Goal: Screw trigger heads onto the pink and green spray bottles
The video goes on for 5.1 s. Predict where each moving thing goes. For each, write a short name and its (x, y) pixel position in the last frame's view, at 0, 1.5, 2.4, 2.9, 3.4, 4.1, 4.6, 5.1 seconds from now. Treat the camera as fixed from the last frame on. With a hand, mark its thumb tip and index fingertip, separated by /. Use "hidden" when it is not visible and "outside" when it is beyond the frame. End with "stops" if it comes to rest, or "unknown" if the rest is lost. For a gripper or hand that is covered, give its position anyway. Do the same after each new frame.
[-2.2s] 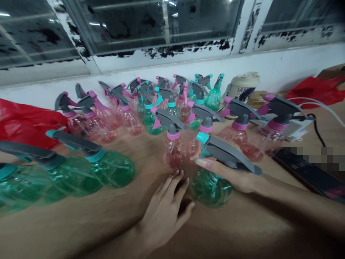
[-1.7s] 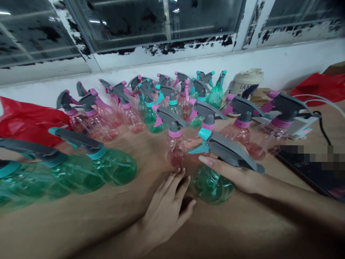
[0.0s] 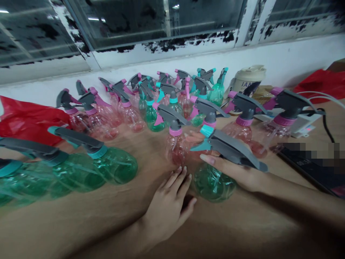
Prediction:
green spray bottle with teal and grey trigger: (215, 174) (215, 174) (216, 174) (216, 173) (216, 174) (216, 173) (218, 175) (222, 177)
right hand: (200, 158)/(192, 152) (202, 159)/(196, 153) (203, 158)/(199, 156) (201, 158)/(194, 148) (200, 159)/(193, 147) (201, 157)/(200, 153) (201, 160)/(195, 150) (217, 189)/(208, 136)

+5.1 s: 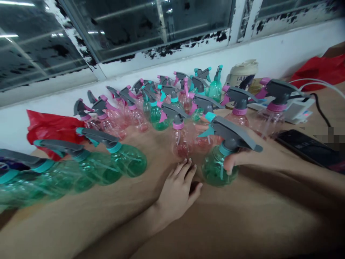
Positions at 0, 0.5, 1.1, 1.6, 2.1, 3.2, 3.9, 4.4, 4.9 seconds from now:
green spray bottle with teal and grey trigger: (220, 158) (225, 160) (187, 169) (153, 155) (151, 149) (152, 145) stops
pink spray bottle with pink and grey trigger: (180, 135) (180, 135) (180, 135) (180, 135) (180, 135) (199, 157) (245, 174) (224, 153) (219, 152)
left hand: (199, 185)/(197, 168) (199, 182)/(196, 168) (174, 216)/(176, 195) (151, 211)/(157, 195) (145, 195)/(150, 183) (191, 194)/(181, 164) (242, 197)/(225, 159) (204, 190)/(200, 163) (199, 185)/(195, 165)
right hand: (216, 166)/(205, 125) (219, 168)/(224, 134) (185, 181)/(191, 158) (144, 162)/(158, 142) (143, 156)/(156, 134) (196, 169)/(206, 149) (235, 157)/(223, 143) (214, 141)/(220, 140) unknown

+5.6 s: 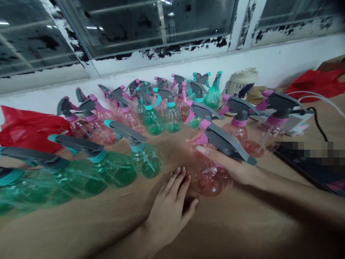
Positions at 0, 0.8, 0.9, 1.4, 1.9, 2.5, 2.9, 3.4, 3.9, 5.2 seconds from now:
right hand: (198, 152)/(196, 150) (199, 156)/(190, 142) (199, 156)/(190, 142) (198, 156)/(196, 156) (199, 156)/(203, 160) (200, 159)/(211, 165) (199, 156)/(196, 155) (199, 157)/(198, 153) (200, 157)/(209, 161) (200, 159)/(199, 155)

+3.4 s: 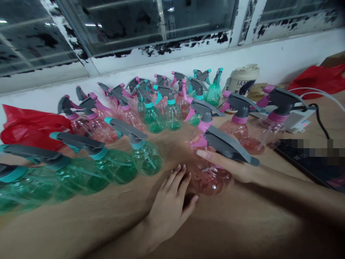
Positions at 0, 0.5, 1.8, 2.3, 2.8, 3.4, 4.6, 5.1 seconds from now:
pink spray bottle with pink and grey trigger: (211, 170) (211, 171) (211, 171) (211, 171) (211, 171) (212, 171) (206, 167) (177, 150)
left hand: (194, 197)/(191, 175) (194, 197)/(191, 175) (194, 196)/(191, 176) (193, 196)/(192, 176) (193, 196)/(192, 176) (193, 196)/(192, 176) (188, 205)/(187, 189) (190, 207)/(190, 192)
right hand: (198, 154)/(198, 150) (200, 154)/(208, 158) (200, 155)/(198, 152) (200, 154)/(219, 160) (200, 152)/(196, 152) (197, 158)/(199, 154) (208, 185)/(214, 159) (173, 161)/(186, 141)

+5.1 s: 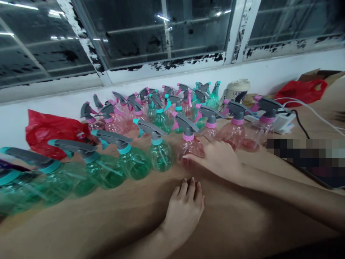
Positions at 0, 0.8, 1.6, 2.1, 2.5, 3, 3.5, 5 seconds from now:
pink spray bottle with pink and grey trigger: (209, 132) (209, 132) (225, 146) (246, 181) (256, 175) (244, 152) (236, 146) (233, 144)
left hand: (200, 196)/(199, 184) (199, 196)/(199, 184) (212, 195)/(212, 186) (240, 204)/(222, 167) (250, 199)/(228, 164) (221, 194)/(210, 166) stops
right hand: (186, 154)/(195, 138) (219, 136)/(221, 128) (220, 151)/(225, 137) (248, 193)/(241, 161) (242, 161)/(236, 147) (228, 140)/(225, 137) (220, 139)/(216, 136) (221, 141)/(220, 139)

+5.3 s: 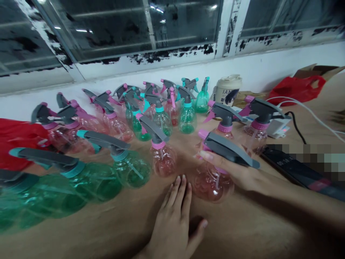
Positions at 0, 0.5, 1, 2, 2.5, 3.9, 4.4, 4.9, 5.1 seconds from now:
right hand: (202, 156)/(201, 156) (203, 157)/(200, 153) (201, 159)/(202, 160) (200, 156)/(200, 156) (199, 157)/(191, 151) (200, 160)/(197, 157) (199, 159)/(199, 156) (199, 158)/(189, 154) (199, 159)/(191, 154)

